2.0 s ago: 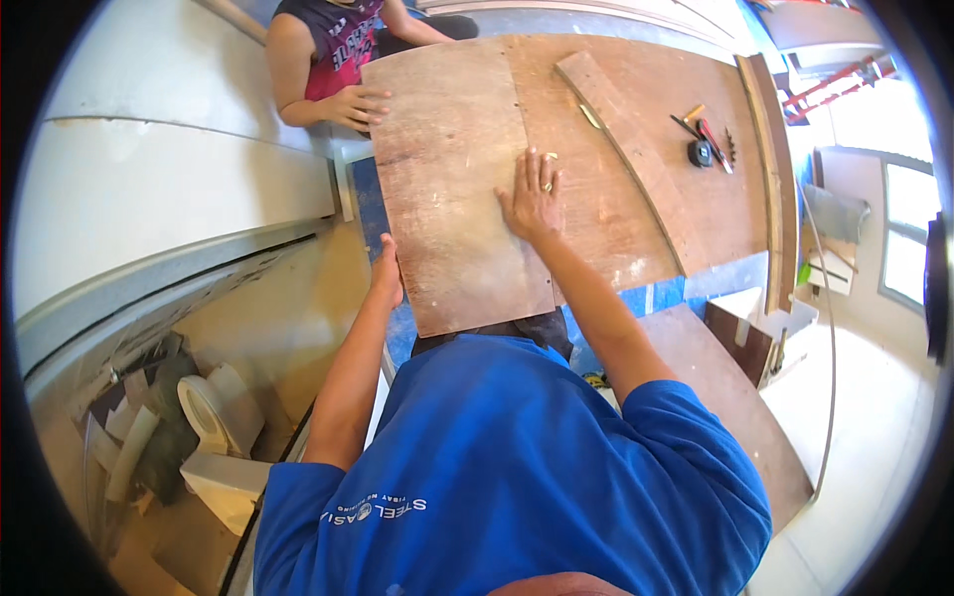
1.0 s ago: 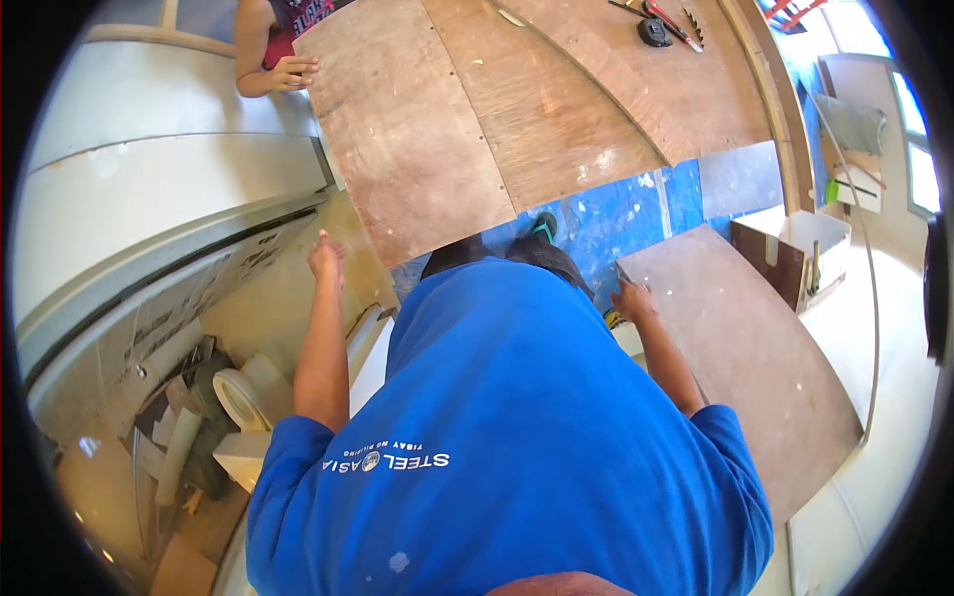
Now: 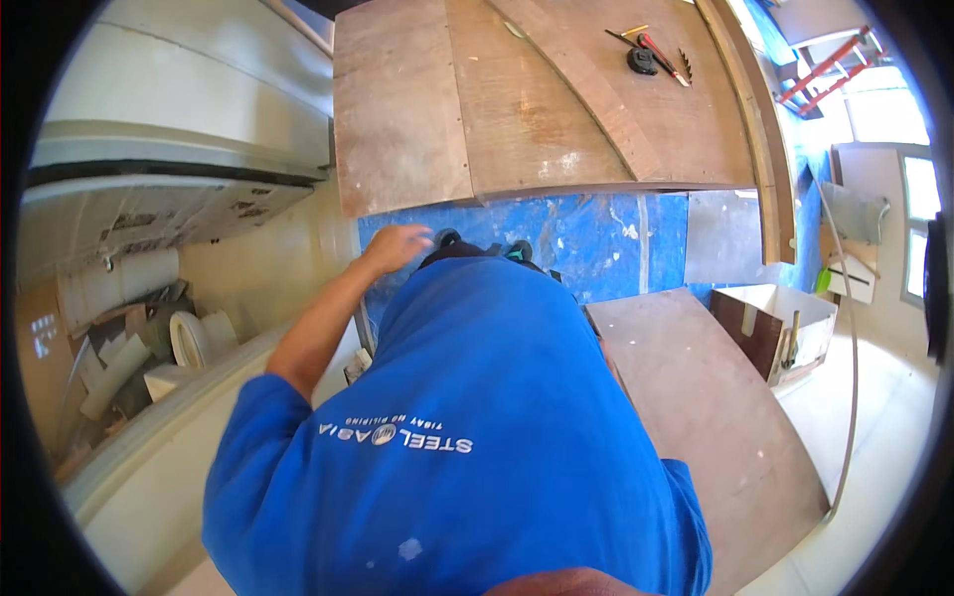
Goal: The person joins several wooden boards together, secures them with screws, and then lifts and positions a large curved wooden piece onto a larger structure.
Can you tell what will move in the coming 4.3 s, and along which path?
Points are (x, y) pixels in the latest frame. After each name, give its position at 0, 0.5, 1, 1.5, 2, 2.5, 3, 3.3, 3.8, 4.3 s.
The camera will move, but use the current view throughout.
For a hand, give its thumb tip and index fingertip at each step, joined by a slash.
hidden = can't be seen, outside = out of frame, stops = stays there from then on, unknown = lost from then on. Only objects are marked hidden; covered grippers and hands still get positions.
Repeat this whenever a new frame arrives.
black tape measure: (641, 61) (641, 61) (641, 61) (641, 61) (628, 57) (684, 163) (673, 325) (640, 342) (643, 350) (616, 348)
red utility knife: (662, 58) (662, 58) (662, 58) (662, 58) (662, 58) (662, 58) (662, 58) (664, 64) (631, 47) hidden
yellow pencil: (634, 30) (634, 30) (634, 30) (634, 30) (634, 30) (634, 30) (620, 25) (634, 48) (657, 92) (628, 103)
left hand: (425, 242)/(423, 235) (358, 289)/(358, 294) (328, 197)/(336, 207) (345, 215)/(345, 224) (421, 322)/(421, 332) (527, 164)/(517, 167) (612, 37)/(606, 26) (629, 49)/(630, 45) (644, 83)/(648, 78) (613, 107)/(617, 99)
right hand: (580, 336)/(579, 342) (569, 235)/(574, 232) (568, 243)/(573, 238) (637, 192)/(645, 184) (613, 69)/(634, 52) (701, 169)/(682, 149) (670, 318)/(669, 312) (638, 332)/(637, 330) (644, 340)/(642, 338) (621, 337)/(620, 333)

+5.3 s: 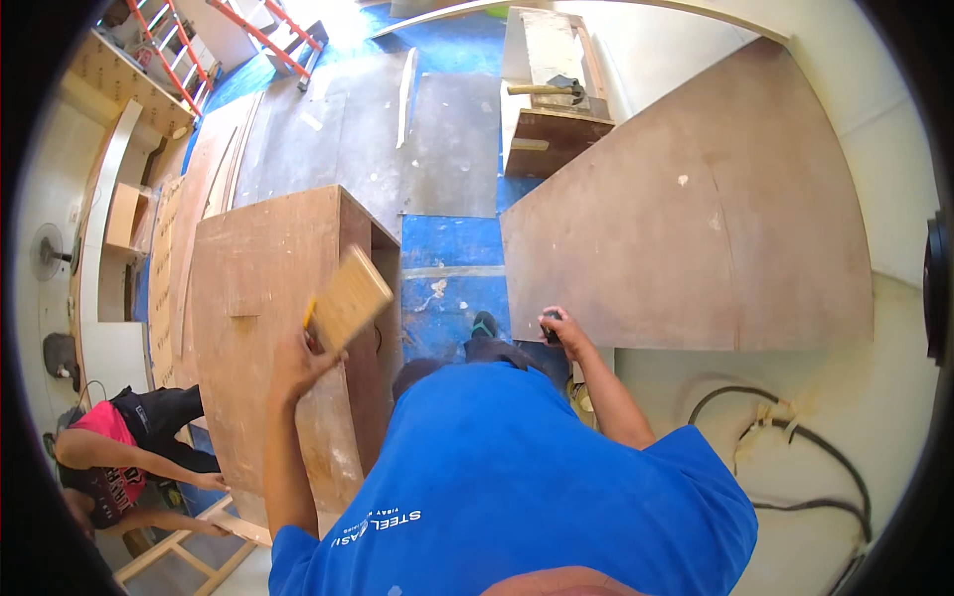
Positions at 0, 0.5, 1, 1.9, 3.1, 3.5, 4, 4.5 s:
black tape measure: (552, 326) (514, 185) (527, 158) (576, 110) (553, 138) (536, 137) (497, 39) (526, 31)
red utility knife: hidden (356, 154) (417, 101) (503, 78) hidden (456, 83) (391, 52) (442, 28)
yellow pencil: (310, 313) (355, 168) (398, 78) hidden hidden (451, 73) (381, 45) (432, 15)
short plywood plank: (349, 299) (350, 129) (439, 95) (553, 95) (556, 26) stops
long pale wooden board: (596, 3) (596, 3) (596, 3) (596, 3) (596, 3) (596, 3) (596, 3) (493, 11)
left hand: (337, 357)/(310, 327) (312, 122)/(327, 123) (416, 72)/(419, 88) (519, 78)/(519, 78) (544, 70)/(551, 78) (465, 80)/(459, 91) (388, 53)/(390, 59) (445, 14)/(447, 28)
right hand: (538, 319)/(541, 312) (494, 203)/(505, 186) (516, 177)/(526, 164) (569, 116)/(571, 118) (549, 138)/(550, 146) (535, 134)/(535, 143) (499, 39)/(500, 51) (547, 23)/(538, 38)

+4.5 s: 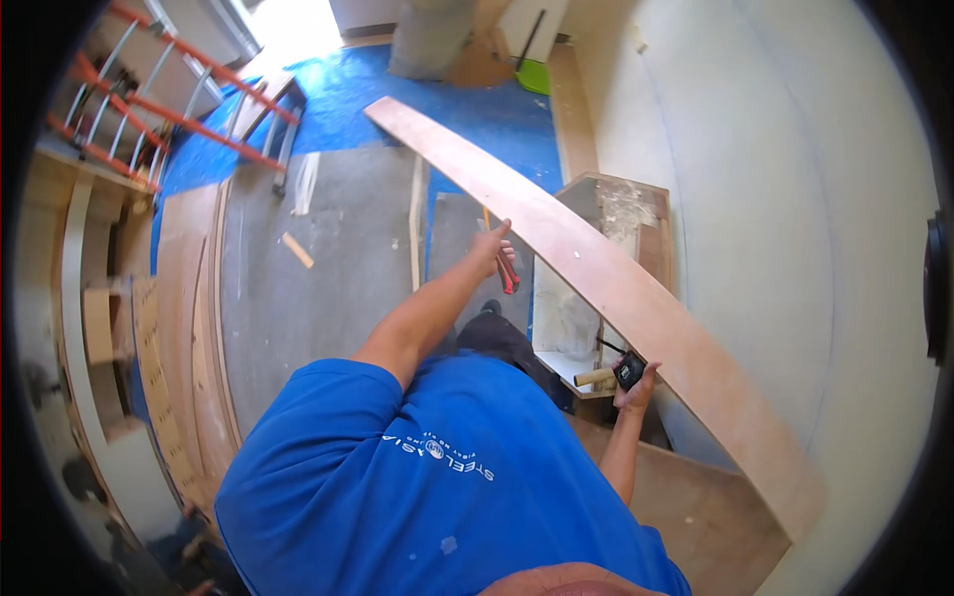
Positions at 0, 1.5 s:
black tape measure: (629, 371) (521, 371)
red utility knife: (505, 270) (421, 179)
yellow pencil: (486, 221) (458, 149)
long pale wooden board: (586, 261) (530, 289)
left hand: (507, 219)/(504, 236) (441, 179)/(439, 181)
right hand: (657, 363)/(635, 349) (567, 347)/(556, 341)

